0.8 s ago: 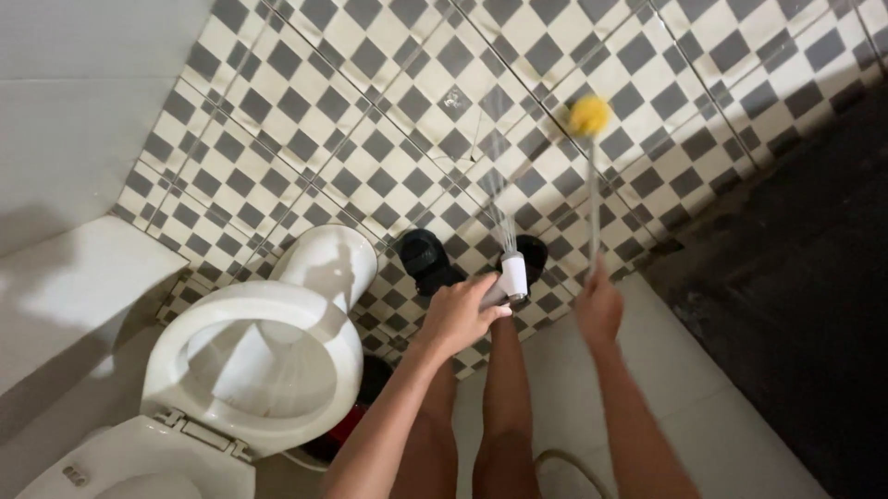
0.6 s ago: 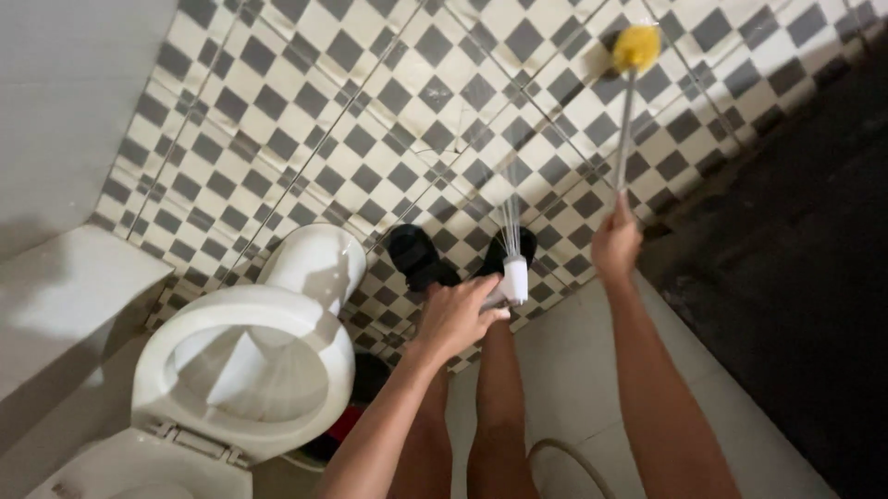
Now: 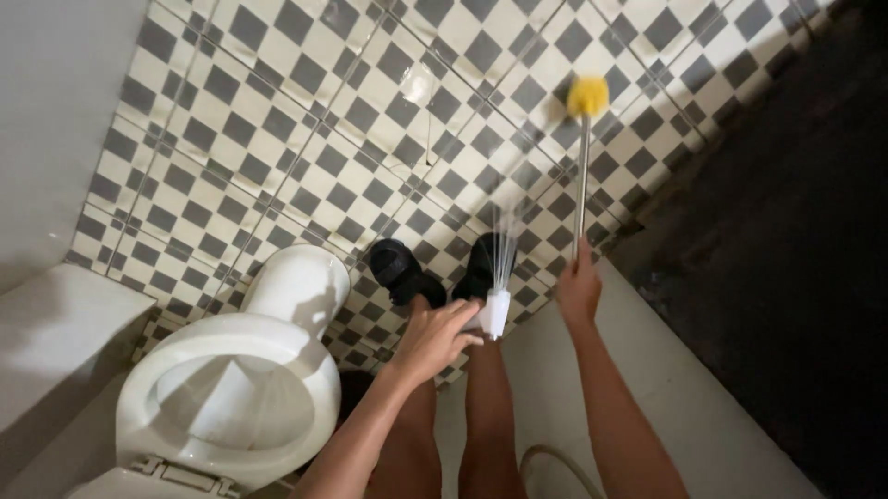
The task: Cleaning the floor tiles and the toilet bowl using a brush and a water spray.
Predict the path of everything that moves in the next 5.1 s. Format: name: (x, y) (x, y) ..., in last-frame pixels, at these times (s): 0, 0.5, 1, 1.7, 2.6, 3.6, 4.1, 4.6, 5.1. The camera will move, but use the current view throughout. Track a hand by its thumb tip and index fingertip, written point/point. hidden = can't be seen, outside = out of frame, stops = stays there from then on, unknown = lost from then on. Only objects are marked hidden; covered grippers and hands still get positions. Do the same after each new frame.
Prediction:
yellow toilet brush with long handle: (583, 173) (619, 156) (674, 163) (618, 230) (549, 123) (437, 208) (394, 173) (292, 159) (276, 128)
white handheld bidet sprayer: (490, 316) (503, 332) (518, 347) (525, 355) (508, 316) (432, 292) (416, 285) (351, 290) (344, 307)
left hand: (478, 336)/(475, 300) (484, 342)/(496, 310) (497, 352)/(515, 329) (506, 359)/(523, 336) (498, 343)/(492, 317) (433, 319)/(418, 289) (421, 313)/(406, 299) (364, 312)/(346, 299) (354, 329)/(342, 315)
right hand: (573, 261)/(585, 236) (600, 245)/(617, 217) (646, 233)/(660, 215) (599, 300)/(615, 281) (565, 208)/(573, 185) (496, 279)/(491, 242) (472, 245)/(465, 210) (410, 186)/(414, 164) (407, 152)/(400, 126)

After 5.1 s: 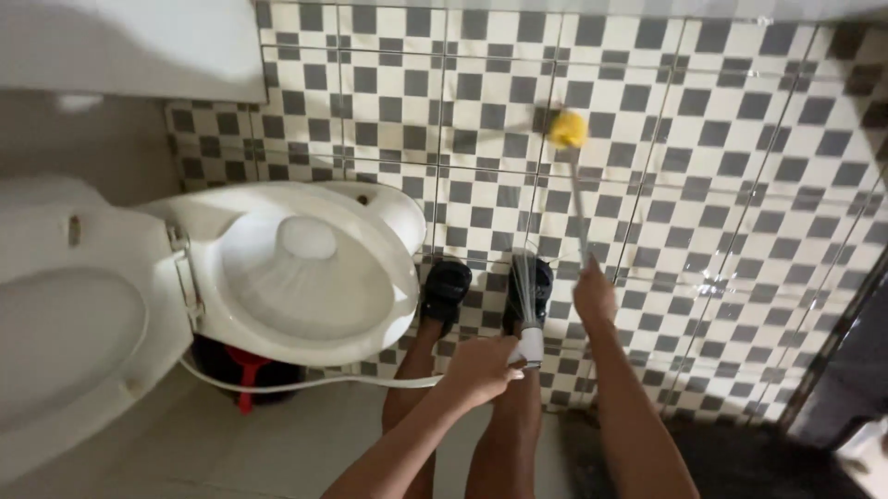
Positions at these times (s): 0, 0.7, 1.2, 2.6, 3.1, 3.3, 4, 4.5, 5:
yellow toilet brush with long handle: (579, 201) (484, 203) (318, 113) (117, 7) stops
white handheld bidet sprayer: (526, 349) (462, 362) (326, 398) outside outside outside outside outside hidden
white toilet seat: (62, 333) (62, 333) (62, 333) (62, 333) (62, 333) (62, 333) (62, 333) (62, 333) (32, 368)
left hand: (523, 371)/(513, 348) (471, 391)/(451, 361) (361, 412)/(329, 376) outside outside outside outside outside outside
right hand: (583, 273)/(592, 254) (533, 238)/(542, 220) (378, 98)/(377, 79) unknown

